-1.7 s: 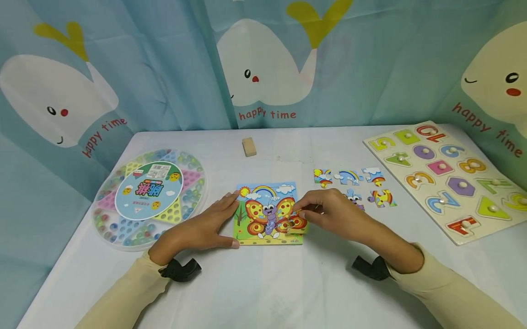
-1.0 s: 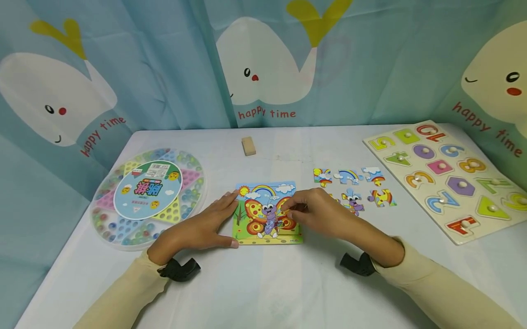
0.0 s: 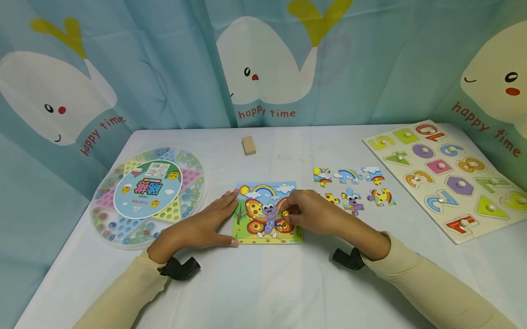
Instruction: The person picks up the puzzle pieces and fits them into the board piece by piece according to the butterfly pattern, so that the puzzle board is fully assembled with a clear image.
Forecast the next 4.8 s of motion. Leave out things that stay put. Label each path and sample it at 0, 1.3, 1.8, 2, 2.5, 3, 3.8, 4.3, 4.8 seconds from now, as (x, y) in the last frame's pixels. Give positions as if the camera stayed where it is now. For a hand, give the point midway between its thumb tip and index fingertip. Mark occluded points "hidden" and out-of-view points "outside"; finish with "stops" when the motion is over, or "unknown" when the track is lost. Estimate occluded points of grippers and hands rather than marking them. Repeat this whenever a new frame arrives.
right hand: (295, 218) (293, 219) (303, 211) (310, 207) (324, 199) (331, 197) stops

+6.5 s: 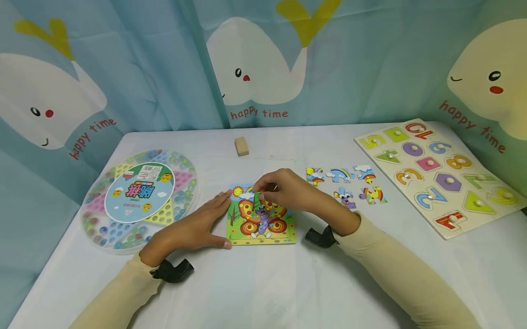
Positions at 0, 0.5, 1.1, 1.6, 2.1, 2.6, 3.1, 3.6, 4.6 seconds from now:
tree and wing puzzle piece: (263, 202) (248, 206) (242, 209) (241, 210) (240, 211) (240, 211) (240, 212) (240, 212) (245, 210)
right hand: (267, 195) (252, 201) (247, 205) (244, 205) (244, 205) (244, 205) (246, 205) (246, 206) (263, 197)

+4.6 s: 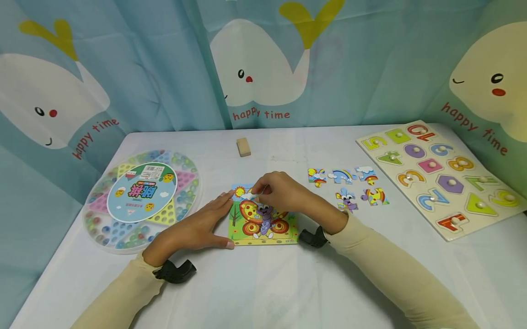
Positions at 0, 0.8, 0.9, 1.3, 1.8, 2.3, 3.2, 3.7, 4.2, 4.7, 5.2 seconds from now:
right hand: (265, 198) (297, 199) (302, 200) (317, 200) (340, 197) (355, 196) (352, 198) (351, 198) (351, 194) (351, 192) (346, 189)

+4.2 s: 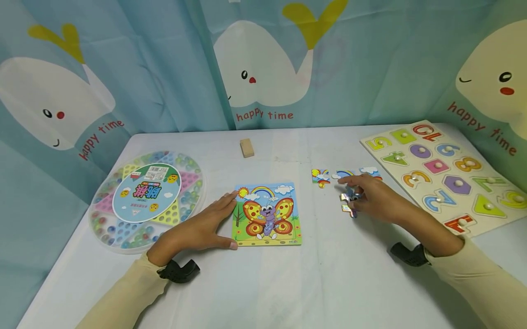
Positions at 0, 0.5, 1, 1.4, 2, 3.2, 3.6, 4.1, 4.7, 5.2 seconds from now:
purple butterfly face puzzle piece: (351, 200) (346, 200) (342, 198) (332, 195) (318, 191) (288, 194) (278, 203) (269, 208) (268, 212) (267, 212)
right hand: (355, 195) (355, 193) (350, 189) (342, 188) (329, 182) (298, 186) (287, 192) (277, 198) (272, 201) (273, 201)

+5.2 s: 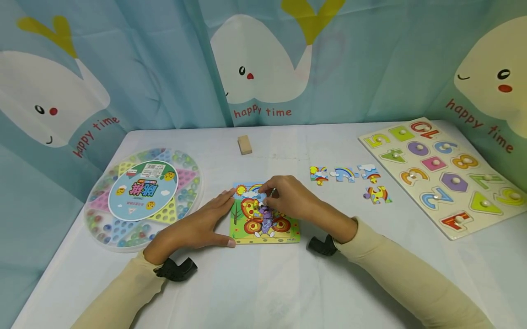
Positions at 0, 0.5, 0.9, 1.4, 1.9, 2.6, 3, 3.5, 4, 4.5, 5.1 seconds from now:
right hand: (271, 199) (271, 201) (271, 200) (265, 210) (265, 206) (266, 209) (274, 201) (292, 191) (315, 187) (337, 180) (369, 181)

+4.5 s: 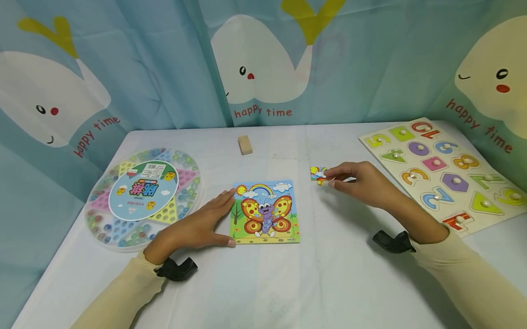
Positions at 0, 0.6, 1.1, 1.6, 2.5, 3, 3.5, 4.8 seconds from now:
yellow upper wing puzzle piece: (378, 195) (378, 195) (378, 195) (377, 194) (376, 193) (376, 193) (376, 192) (361, 193)
right hand: (338, 180) (370, 181) (385, 183) (388, 188) (388, 192) (388, 193) (388, 193) (376, 192)

